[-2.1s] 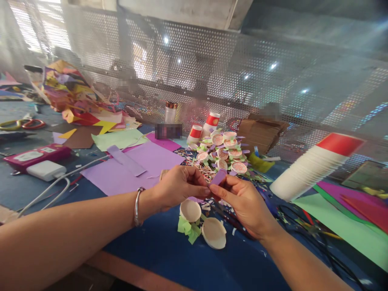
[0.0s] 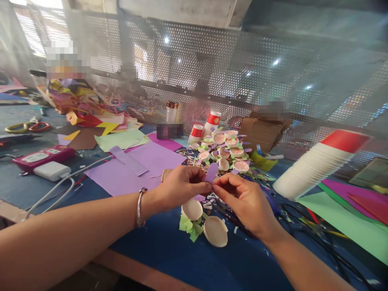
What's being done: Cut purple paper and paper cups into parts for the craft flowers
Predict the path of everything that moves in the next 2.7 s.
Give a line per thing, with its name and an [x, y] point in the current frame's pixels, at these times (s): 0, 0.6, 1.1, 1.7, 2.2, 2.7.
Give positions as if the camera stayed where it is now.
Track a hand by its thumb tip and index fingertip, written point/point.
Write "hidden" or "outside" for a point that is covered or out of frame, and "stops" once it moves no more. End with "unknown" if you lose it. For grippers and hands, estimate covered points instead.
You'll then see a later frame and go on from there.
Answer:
small purple paper strip: [212, 174] [210, 173] [214, 177] [198, 161] [190, 155] [187, 152]
left hand: [213, 188]/[204, 189] [214, 185]/[208, 190] [220, 188]/[210, 194] [206, 172]/[200, 177] [201, 167]/[196, 168] [200, 164]/[195, 165]
right hand: [211, 186]/[211, 190] [215, 186]/[216, 192] [219, 189]/[218, 194] [225, 181]/[226, 185] [212, 190]/[210, 192] [200, 194]/[199, 195]

